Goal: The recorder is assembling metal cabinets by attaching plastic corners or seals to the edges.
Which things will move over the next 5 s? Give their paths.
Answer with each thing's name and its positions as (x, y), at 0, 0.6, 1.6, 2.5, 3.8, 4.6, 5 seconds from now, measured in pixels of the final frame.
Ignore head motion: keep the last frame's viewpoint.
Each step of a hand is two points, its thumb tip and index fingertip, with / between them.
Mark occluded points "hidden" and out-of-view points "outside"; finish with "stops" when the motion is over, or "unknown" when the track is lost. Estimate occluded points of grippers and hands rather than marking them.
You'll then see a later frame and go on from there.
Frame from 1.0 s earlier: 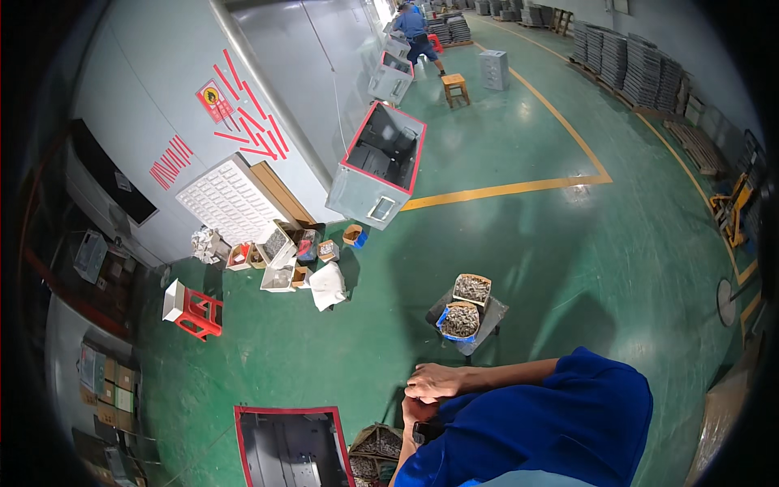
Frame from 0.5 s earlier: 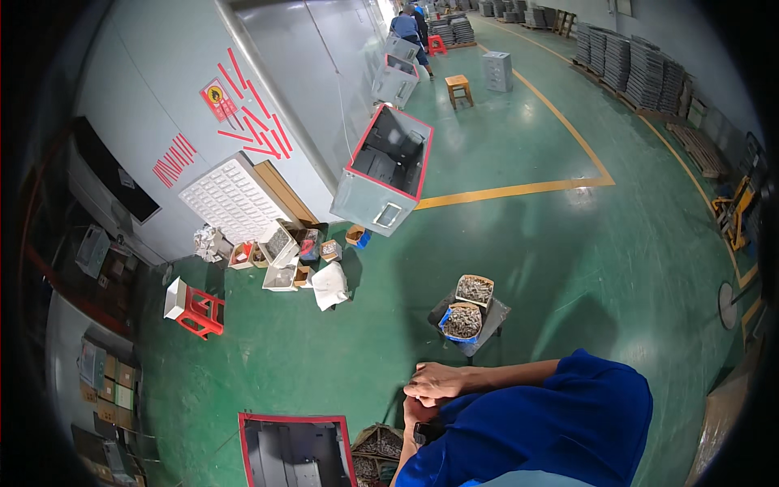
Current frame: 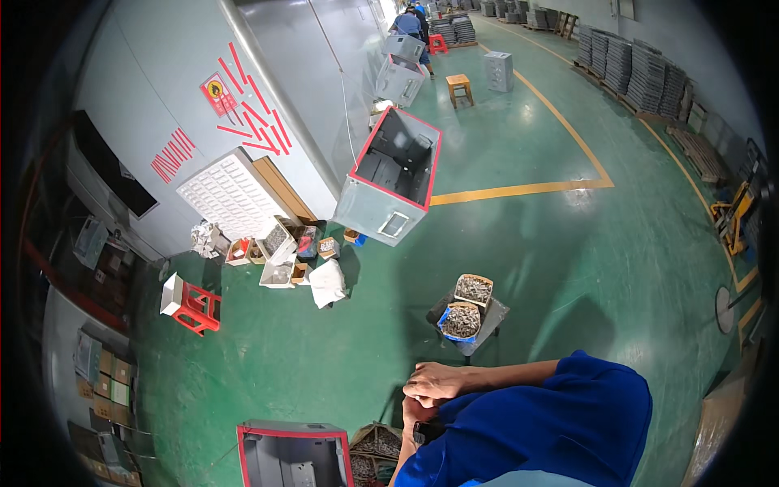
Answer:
left hand: (413, 386)/(422, 381) (412, 383)/(420, 382) (406, 376)/(415, 387) (409, 386)/(422, 399) (410, 391)/(416, 387) (406, 389)/(416, 376) (412, 366)/(422, 355)
right hand: (424, 401)/(419, 394) (423, 399)/(419, 391) (414, 382)/(419, 374) (420, 394)/(426, 386) (421, 408)/(420, 403) (429, 408)/(429, 404) (425, 374)/(424, 369)

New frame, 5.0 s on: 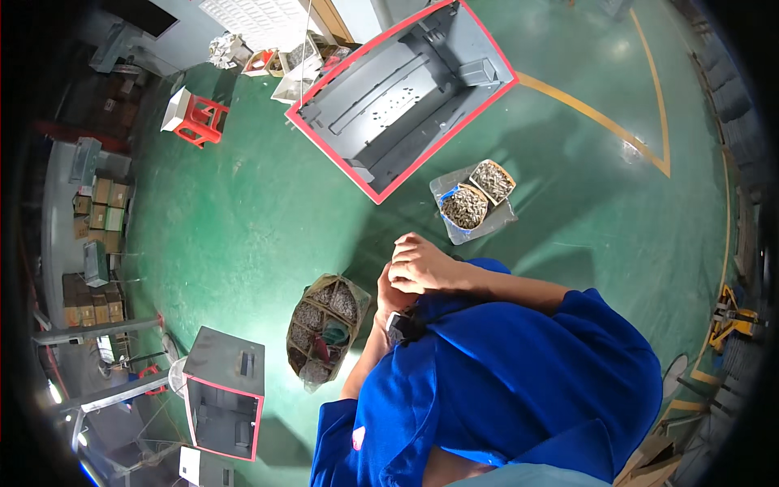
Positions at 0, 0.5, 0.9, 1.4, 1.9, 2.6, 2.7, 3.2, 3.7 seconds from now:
left hand: (389, 261)/(404, 254) (401, 263)/(416, 252) (402, 253)/(415, 243) (390, 233)/(399, 231) (387, 227)/(396, 224) (375, 252)/(386, 244) (382, 259)/(384, 250) (372, 244)/(384, 242) (382, 230)/(399, 232)
right hand: (397, 285)/(398, 279) (421, 292)/(421, 285) (413, 268)/(412, 262) (388, 264)/(385, 261) (362, 247)/(362, 244) (348, 260)/(355, 253) (351, 263)/(357, 256) (364, 261)/(368, 255) (384, 257)/(386, 252)

